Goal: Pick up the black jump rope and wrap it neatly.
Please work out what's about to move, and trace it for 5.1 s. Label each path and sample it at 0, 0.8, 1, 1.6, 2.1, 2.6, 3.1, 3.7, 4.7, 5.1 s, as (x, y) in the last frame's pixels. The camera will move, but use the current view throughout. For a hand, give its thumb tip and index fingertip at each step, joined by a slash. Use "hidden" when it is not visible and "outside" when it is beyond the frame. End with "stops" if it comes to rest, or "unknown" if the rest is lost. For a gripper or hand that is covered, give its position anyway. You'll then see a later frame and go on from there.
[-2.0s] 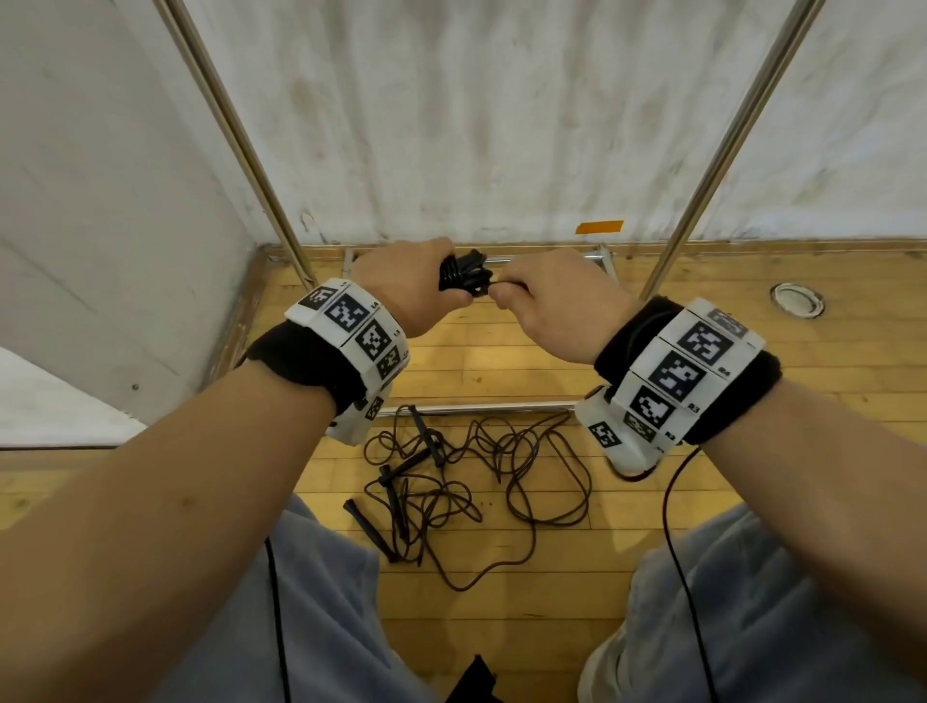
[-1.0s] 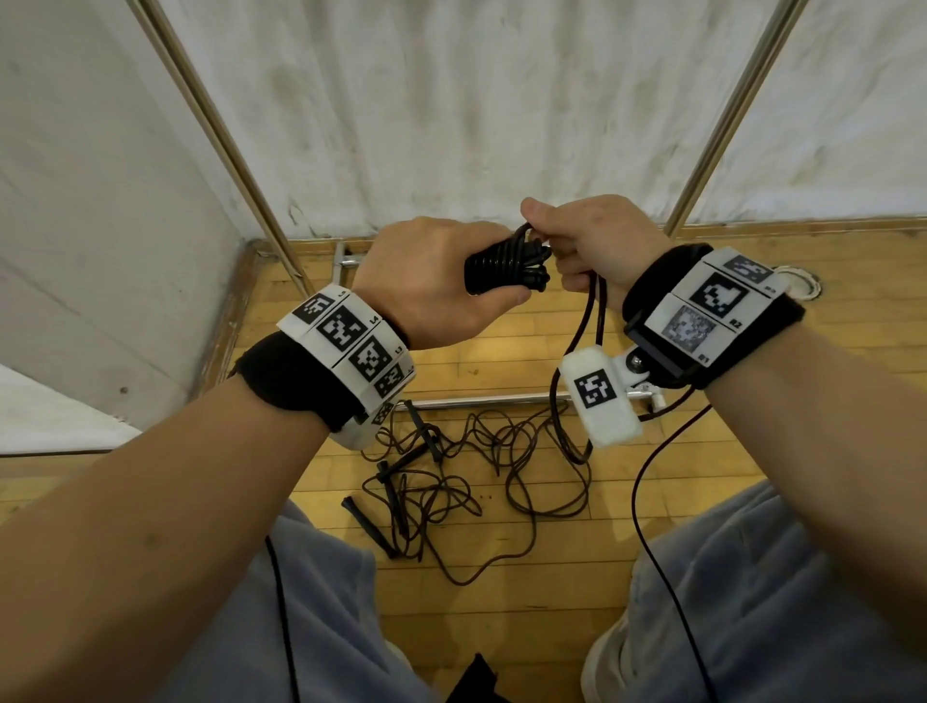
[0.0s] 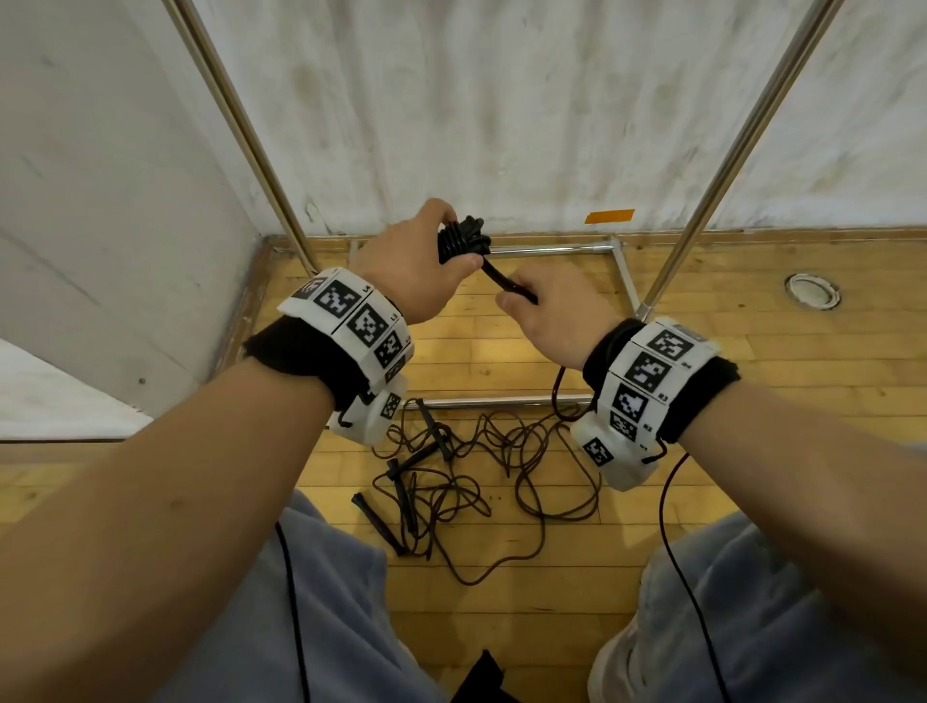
black jump rope: (462, 242) (482, 286) (497, 291) (516, 272) (498, 218) (506, 237) (489, 220) (488, 209) (490, 255) (490, 251)
left hand: (473, 247)/(447, 218) (496, 302)/(483, 291) (516, 306)/(514, 275) (548, 286)/(525, 277) (531, 215)/(491, 236) (516, 248)/(497, 233) (509, 240)/(471, 221) (507, 226)/(478, 201) (528, 243)/(503, 211) (540, 241)/(502, 212)
right hand: (498, 286)/(512, 307) (501, 268)/(511, 283) (507, 248)/(516, 273) (515, 205)/(526, 234) (506, 251)/(498, 271) (518, 259)/(507, 249) (524, 237)/(518, 263) (519, 220)/(519, 262) (518, 236)/(520, 263) (537, 209)/(511, 215)

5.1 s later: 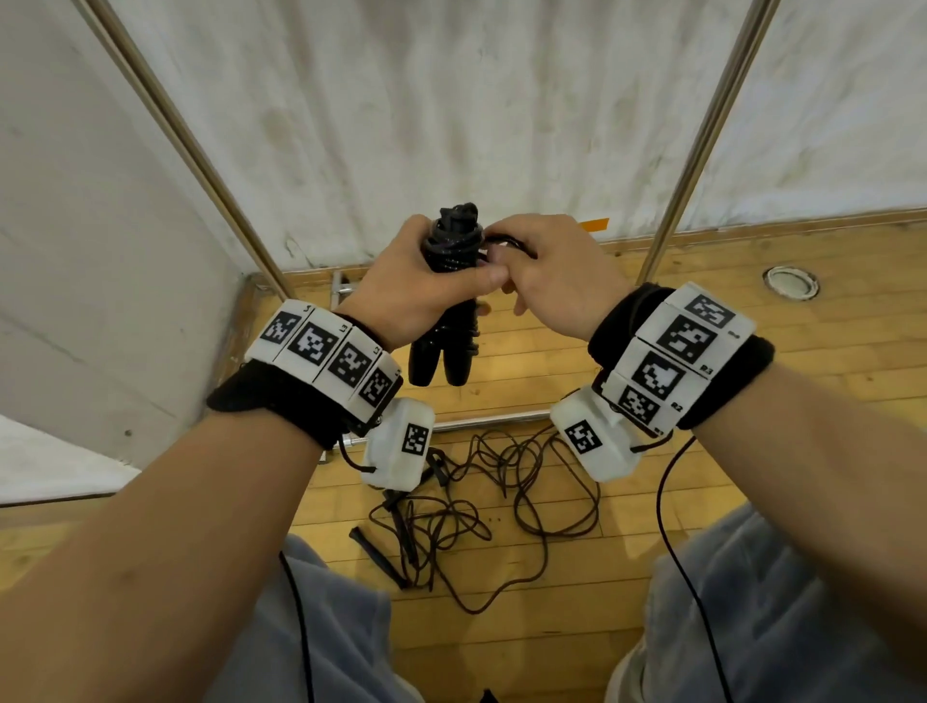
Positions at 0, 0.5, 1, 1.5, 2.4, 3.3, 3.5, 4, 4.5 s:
black jump rope: (453, 283) (456, 282) (458, 286) (467, 281) (447, 301) (450, 302) (447, 306) (452, 310) (457, 294)
left hand: (500, 269)/(462, 243) (486, 234)/(459, 230) (476, 240)/(467, 233) (479, 234)/(463, 234) (489, 282)/(475, 273) (491, 278)/(485, 259) (488, 276)/(490, 260) (492, 275)/(479, 265) (480, 263)/(474, 242)
right hand: (494, 239)/(471, 245) (496, 243)/(471, 255) (488, 251)/(485, 278) (492, 242)/(494, 274) (481, 254)/(472, 232) (498, 258)/(494, 251) (496, 268)/(497, 258) (496, 275)/(499, 263) (492, 276)/(497, 251)

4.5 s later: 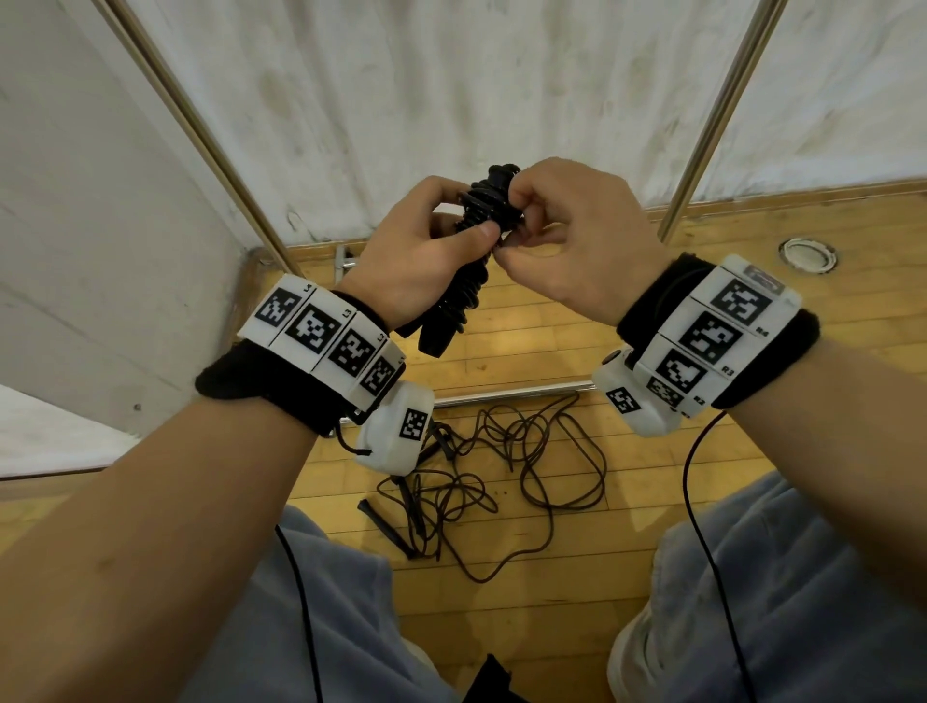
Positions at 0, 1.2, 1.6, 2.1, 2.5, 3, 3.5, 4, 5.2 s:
black jump rope: (466, 261) (475, 262) (472, 262) (483, 257) (483, 235) (486, 217) (488, 224) (505, 230) (472, 294)
left hand: (490, 228)/(484, 206) (481, 186)/(468, 204) (471, 194)/(457, 204) (476, 197)/(465, 204) (476, 181)/(490, 181) (503, 194)/(484, 158) (529, 196)/(503, 169) (540, 209)/(533, 192) (515, 258)/(512, 269)
right hand: (503, 240)/(508, 214) (491, 233)/(502, 213) (484, 233)/(489, 216) (504, 215)/(502, 206) (507, 192)/(496, 182) (521, 184)/(535, 208) (529, 184)/(516, 213) (536, 191)/(533, 202) (541, 184)/(528, 213)

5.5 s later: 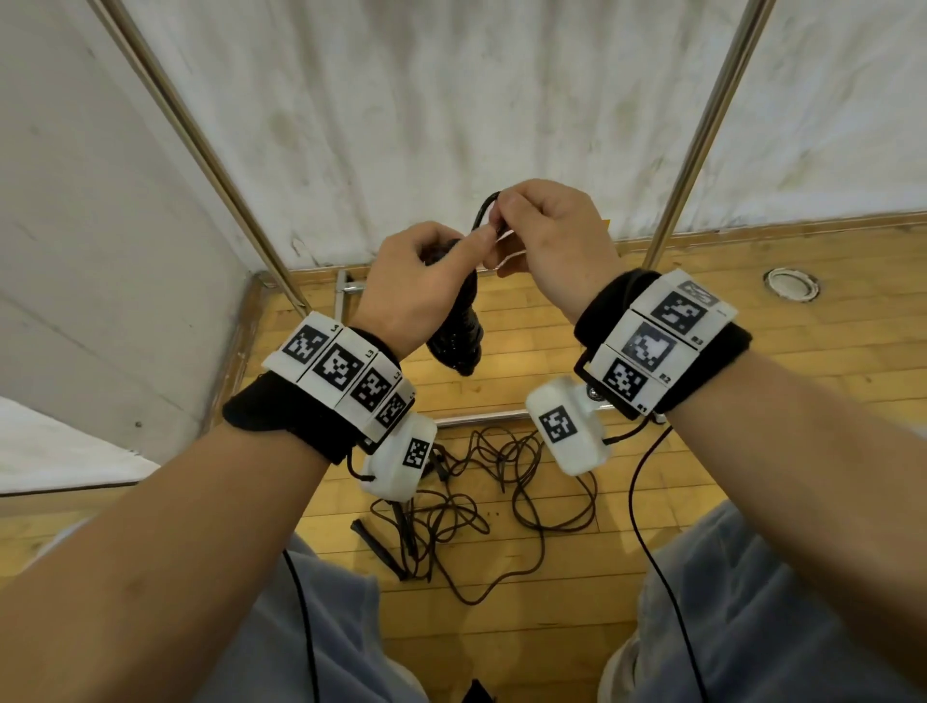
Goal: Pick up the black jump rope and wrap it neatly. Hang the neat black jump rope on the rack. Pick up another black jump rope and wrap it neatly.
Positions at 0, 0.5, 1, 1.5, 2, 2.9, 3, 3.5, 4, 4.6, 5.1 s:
black jump rope: (458, 307) (499, 237) outside outside outside outside hidden hidden hidden hidden hidden
brownish-black jump rope: (501, 459) (501, 459) (501, 459) (501, 459) (501, 459) (501, 459) (501, 459) (501, 459) (495, 446) (480, 393) (489, 343)
left hand: (496, 222)/(487, 256) (485, 159)/(494, 166) outside unknown
right hand: (506, 201)/(492, 228) (517, 106)/(503, 115) outside unknown

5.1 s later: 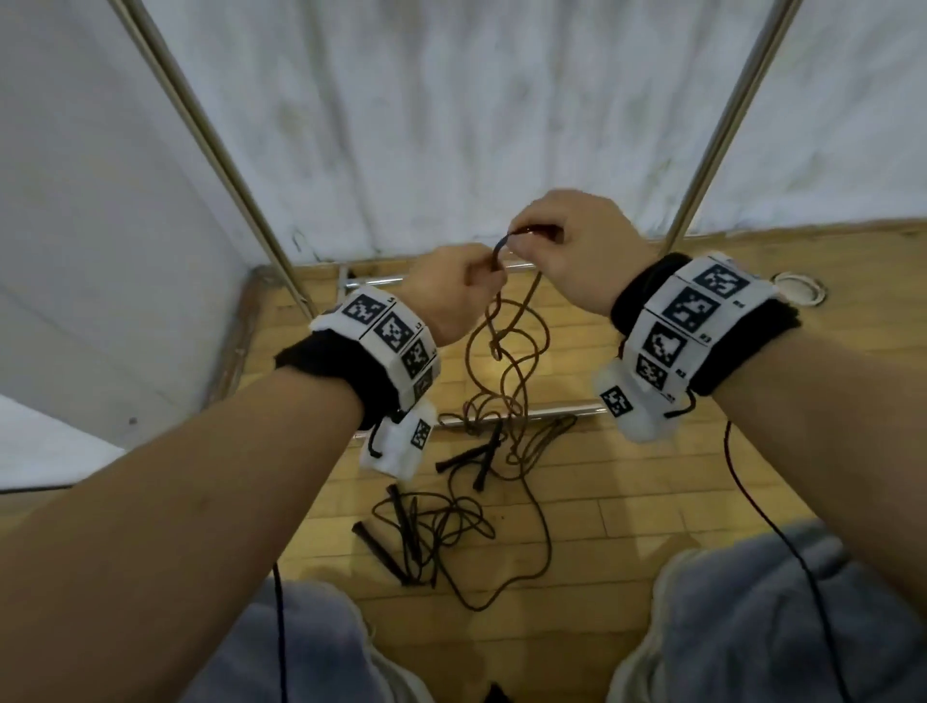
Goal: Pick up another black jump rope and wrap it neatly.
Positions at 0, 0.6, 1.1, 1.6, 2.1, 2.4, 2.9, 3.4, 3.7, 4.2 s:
brownish-black jump rope: (507, 341) (496, 326) (487, 318) (498, 312) (532, 320) (537, 306) (559, 265) (568, 270) (547, 252) (483, 266)
left hand: (502, 273)/(502, 279) (518, 300)/(510, 305) (486, 236)/(485, 264) (506, 202)/(506, 226) (489, 238)/(466, 259) (491, 229)/(477, 268) (581, 349)/(569, 307) (560, 322)/(550, 334) (501, 278)/(499, 294) (446, 184)/(461, 205)
right hand: (508, 231)/(500, 236) (519, 155)/(513, 185) (479, 307)/(493, 312) (493, 257)/(521, 283) (531, 206)/(549, 247) (578, 194)/(573, 211) (626, 142)/(609, 163) (699, 96)/(678, 116) (685, 97)/(661, 124) (474, 341)/(490, 287)

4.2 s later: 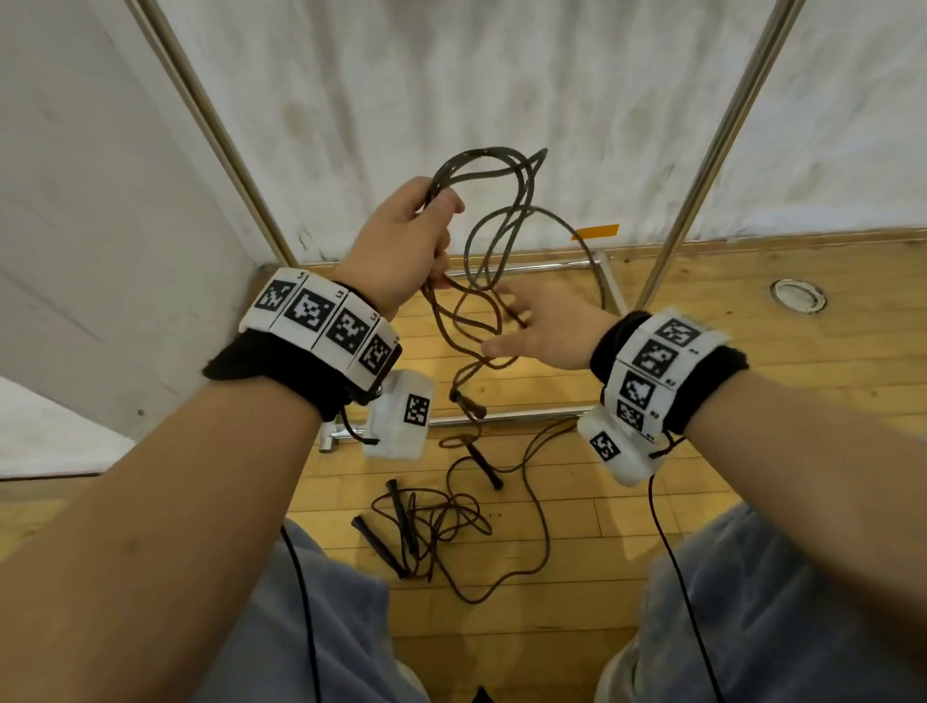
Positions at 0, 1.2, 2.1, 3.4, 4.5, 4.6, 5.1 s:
brownish-black jump rope: (482, 268) (442, 290) (534, 334) (501, 159) (509, 235) (493, 244) (469, 302)
left hand: (447, 190)/(461, 210) (429, 190)/(424, 211) (443, 289)/(424, 291) (532, 296)/(517, 322) (490, 287)/(483, 310) (484, 269)/(478, 298) (472, 219)/(456, 246)
right hand: (473, 340)/(490, 289) (423, 347)/(436, 319) (512, 222)/(526, 242) outside (583, 145)/(576, 139) (600, 147)/(601, 134) (453, 370)/(462, 383)

